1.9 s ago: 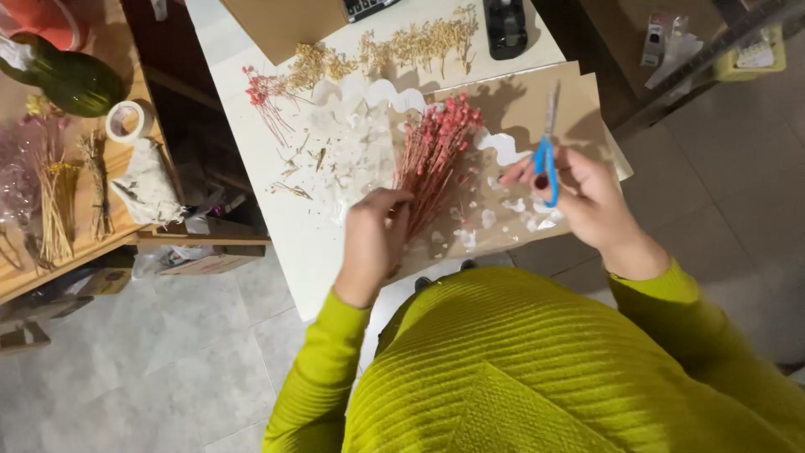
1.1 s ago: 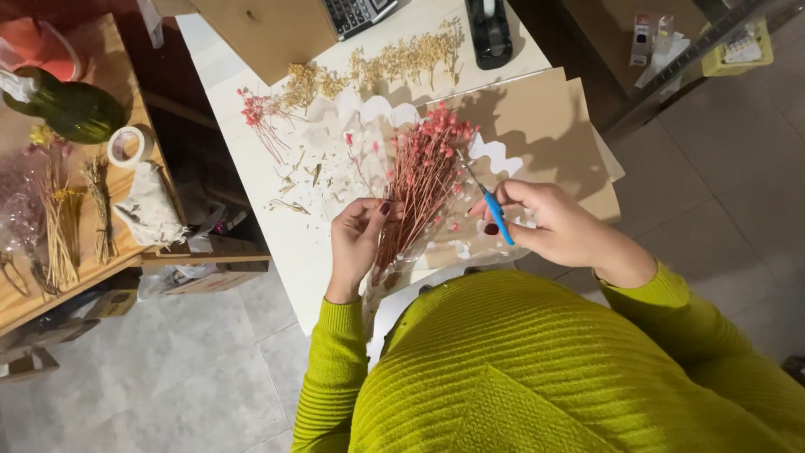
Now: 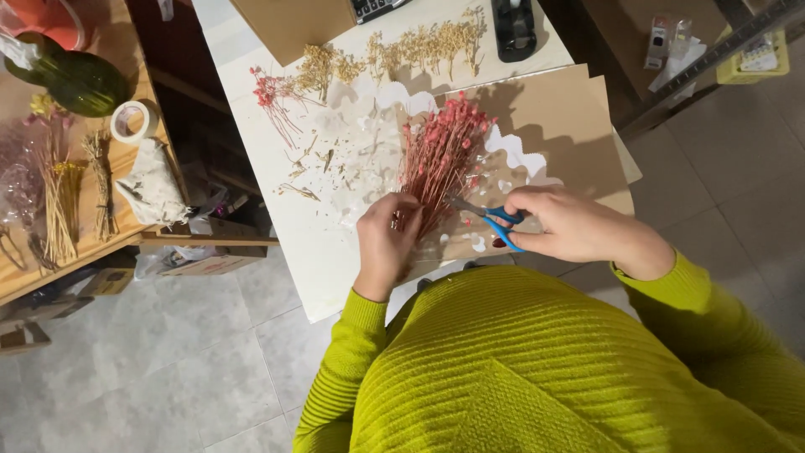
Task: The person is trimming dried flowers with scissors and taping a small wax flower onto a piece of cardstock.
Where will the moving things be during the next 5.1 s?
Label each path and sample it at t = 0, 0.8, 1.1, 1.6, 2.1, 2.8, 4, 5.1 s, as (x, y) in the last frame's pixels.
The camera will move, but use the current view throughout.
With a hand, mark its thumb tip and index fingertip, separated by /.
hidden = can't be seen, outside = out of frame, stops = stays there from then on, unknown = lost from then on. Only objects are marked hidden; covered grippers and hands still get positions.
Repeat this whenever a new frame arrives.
blue-handled scissors: (487, 215) (444, 230) (436, 233) (481, 207) (557, 179) (474, 231) (514, 210) (479, 190)
pink dried flower bouquet in cellophane: (434, 174) (436, 177) (438, 177) (432, 206) (432, 206) (440, 182) (432, 203) (446, 190)
small pink flower sprig: hidden hidden hidden hidden hidden (399, 166) (267, 121) hidden
left hand: (417, 210)/(412, 201) (405, 224)/(404, 216) (408, 223)/(409, 216) (256, 141)/(254, 141) (372, 188)/(373, 185) (411, 207)/(411, 202) (265, 138)/(259, 140) (415, 211)/(415, 201)
right hand: (508, 241)/(507, 226) (468, 241)/(484, 221) (461, 239)/(473, 227) (505, 237)/(515, 219) (562, 208)/(566, 195) (497, 253)/(512, 231) (535, 237)/(548, 222) (477, 215)/(457, 195)

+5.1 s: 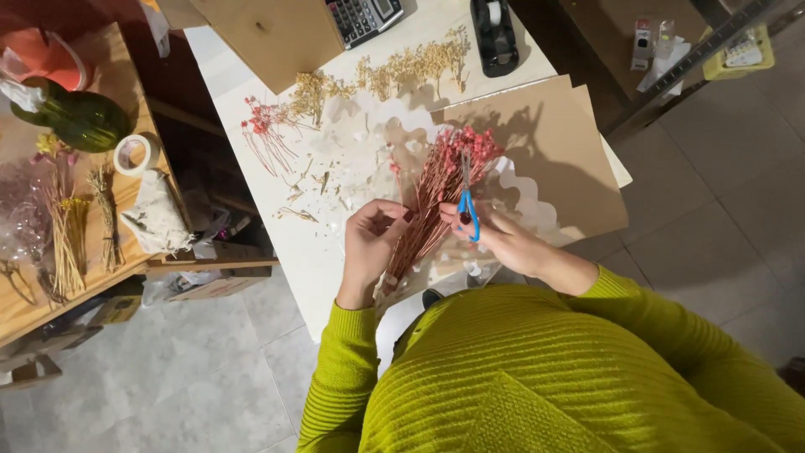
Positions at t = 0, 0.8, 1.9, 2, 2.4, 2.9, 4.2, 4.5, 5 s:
blue-handled scissors: (467, 198) (504, 190) (482, 201) (474, 204) (455, 200) (462, 201) (465, 200) (519, 165) (443, 207)
pink dried flower bouquet in cellophane: (434, 199) (430, 182) (433, 191) (433, 191) (437, 186) stops
left hand: (406, 220)/(405, 212) (424, 224)/(420, 211) (400, 223)/(413, 209) (402, 222)/(413, 209) (407, 220)/(413, 209) (411, 228)/(397, 230) (404, 227)/(398, 226) (394, 228)/(402, 221) (400, 224)/(398, 201)
right hand: (466, 222)/(446, 204) (503, 208)/(481, 205) (480, 229)/(460, 221) (474, 233)/(450, 223) (459, 220)/(436, 211) (464, 213)/(446, 225) (466, 217)/(434, 204) (513, 180)/(477, 188) (442, 232)/(424, 207)

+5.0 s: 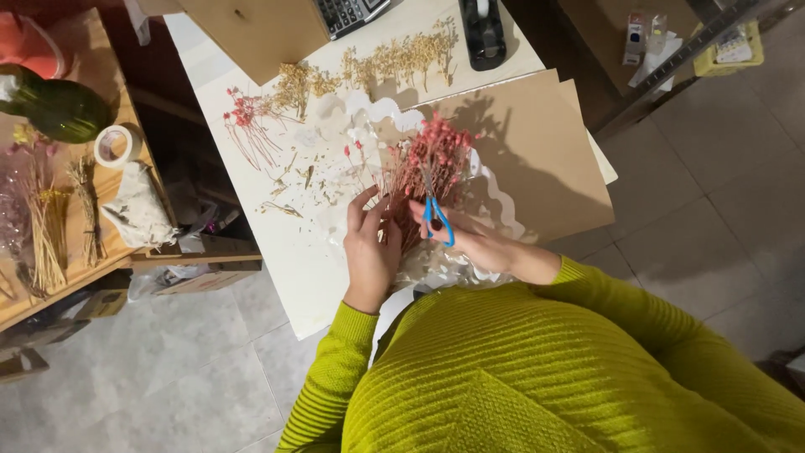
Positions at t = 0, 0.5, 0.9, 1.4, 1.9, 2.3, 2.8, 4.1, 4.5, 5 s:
blue-handled scissors: (433, 205) (439, 203) (469, 190) (447, 200) (452, 200) (459, 197) (459, 232) (507, 196) (582, 170) (549, 211)
pink dried flower bouquet in cellophane: (421, 182) (419, 191) (416, 185) (421, 184) (420, 189) (406, 178) (429, 185) (424, 224) (424, 224) (446, 202)
small pink flower sprig: hidden hidden hidden hidden hidden (370, 178) (387, 170) (232, 151) hidden hidden
left hand: (390, 222)/(388, 199) (379, 221)/(378, 198) (399, 219)/(397, 207) (400, 217)/(397, 210) (400, 219)/(396, 215) (394, 221)/(390, 212) (399, 222)/(397, 214) (246, 165)/(242, 166) (266, 164)/(260, 159) (432, 268)/(387, 218)
right hand: (432, 231)/(414, 205) (439, 228)/(424, 200) (469, 215)/(438, 218) (446, 223)/(436, 193) (451, 226)/(438, 195) (464, 221)/(453, 209) (484, 252)/(497, 234) (520, 216)/(526, 202) (578, 198)/(583, 183) (552, 235)/(528, 220)

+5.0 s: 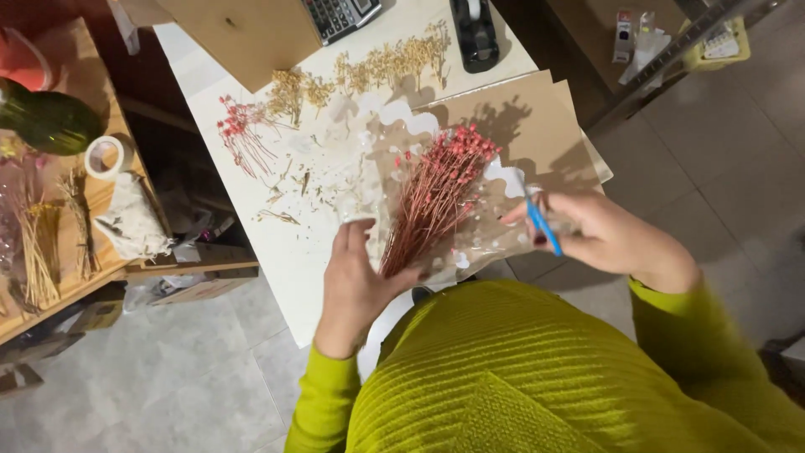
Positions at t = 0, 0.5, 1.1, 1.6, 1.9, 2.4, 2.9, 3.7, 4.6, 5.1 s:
blue-handled scissors: (533, 210) (565, 246) (578, 196) (545, 211) (531, 212) (526, 205) (523, 208) (494, 223) (437, 223) (449, 244)
pink dried flower bouquet in cellophane: (430, 204) (439, 217) (408, 208) (437, 186) (434, 184) (429, 181) (422, 177) (421, 163) (413, 176) (415, 197)
small pink flower sprig: hidden hidden hidden hidden hidden hidden hidden (391, 188) (372, 182) (227, 142)
left hand: (419, 271)/(372, 222) (394, 289)/(386, 262) (388, 280)/(363, 246) (410, 227)/(403, 201) (430, 234)/(401, 189) (410, 235)/(409, 219) (373, 213)/(369, 198) (394, 199)/(395, 197) (378, 201)/(382, 196) (230, 154)/(222, 160)
right hand: (537, 233)/(513, 220) (563, 268)/(534, 246) (573, 218)/(553, 204) (542, 233)/(539, 225) (532, 231)/(534, 223) (527, 229)/(510, 208) (525, 230)/(507, 211) (513, 246)/(521, 229) (457, 228)/(469, 223) (466, 254)/(478, 240)

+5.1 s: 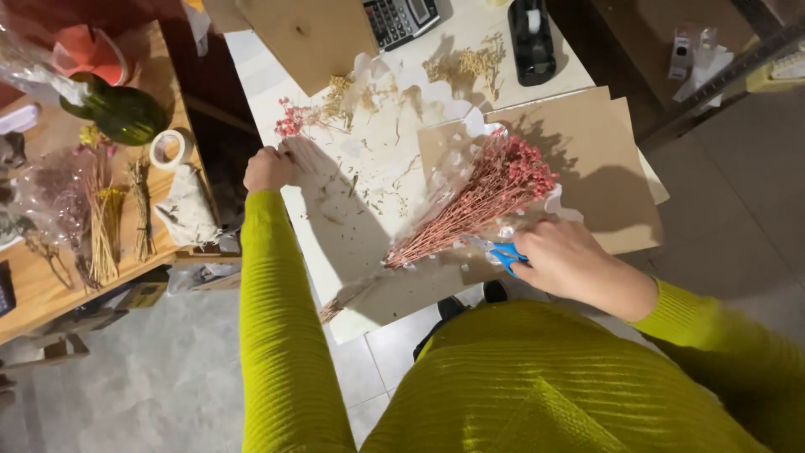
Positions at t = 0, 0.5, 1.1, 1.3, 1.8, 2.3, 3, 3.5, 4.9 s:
blue-handled scissors: (499, 253) (594, 222) (575, 202) (562, 198) (557, 188) (523, 226) (501, 237) (501, 236) (481, 215)
pink dried flower bouquet in cellophane: (468, 204) (468, 204) (487, 185) (485, 180) (480, 172) (476, 173) (480, 171) (484, 173) (486, 173)
small pink flower sprig: hidden hidden hidden hidden hidden hidden hidden (447, 172) (461, 188)
left hand: (285, 150)/(277, 155) (449, 305)/(457, 296) (469, 238)/(472, 219) (467, 230)/(468, 207) (460, 216)/(460, 210) (442, 203)/(444, 195) (445, 210)/(452, 198) (446, 205)/(448, 198) (453, 211)/(459, 199)
right hand: (517, 265)/(530, 252) (612, 245)/(619, 243) (572, 223)/(562, 216) (558, 217)/(548, 221) (548, 216)/(524, 183) (525, 245)/(514, 221) (516, 258)/(527, 244) (516, 262)/(533, 243) (516, 224)/(508, 191)

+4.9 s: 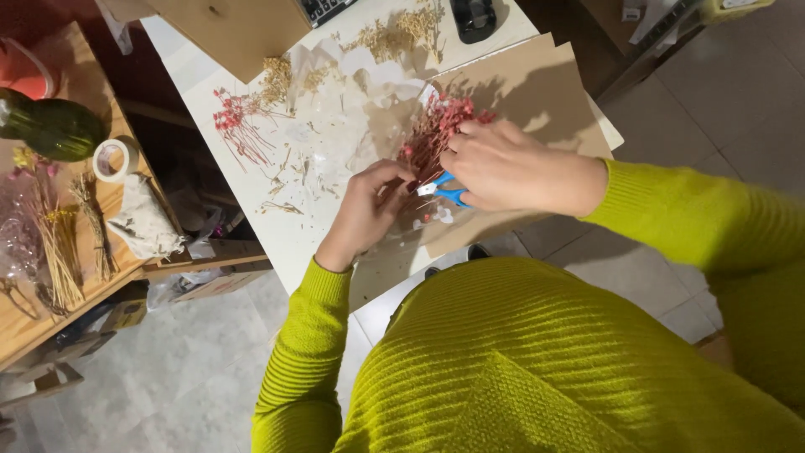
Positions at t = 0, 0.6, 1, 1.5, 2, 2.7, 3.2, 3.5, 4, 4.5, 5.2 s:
blue-handled scissors: (435, 189) (513, 194) (554, 189) (487, 228) (490, 223) (527, 169) (490, 173) (487, 172) (485, 176) (491, 179) (548, 201)
pink dried flower bouquet in cellophane: (428, 145) (437, 190) (437, 190) (444, 190) (424, 162) (428, 147) (424, 145) (420, 145) (424, 146) (425, 149) (420, 167)
small pink flower sprig: (410, 164) (187, 122) (243, 138) hidden hidden hidden hidden hidden hidden hidden hidden
left hand: (406, 189)/(410, 176) (229, 149)/(230, 147) (249, 159)/(243, 161) (428, 286)/(447, 269) (437, 223)/(431, 215) (445, 205)/(438, 198) (449, 210)/(442, 204) (457, 216)/(447, 214) (458, 217)/(447, 215) (459, 223)/(447, 218) (191, 154)/(201, 154)
right hand: (471, 194)/(460, 160) (541, 223)/(546, 208) (579, 219)/(585, 203) (499, 247)/(472, 232) (501, 243)/(473, 226) (539, 195)/(545, 193) (503, 184)/(532, 169) (496, 184)/(494, 160) (496, 186)/(515, 174) (509, 187)/(530, 181) (569, 227)/(575, 223)

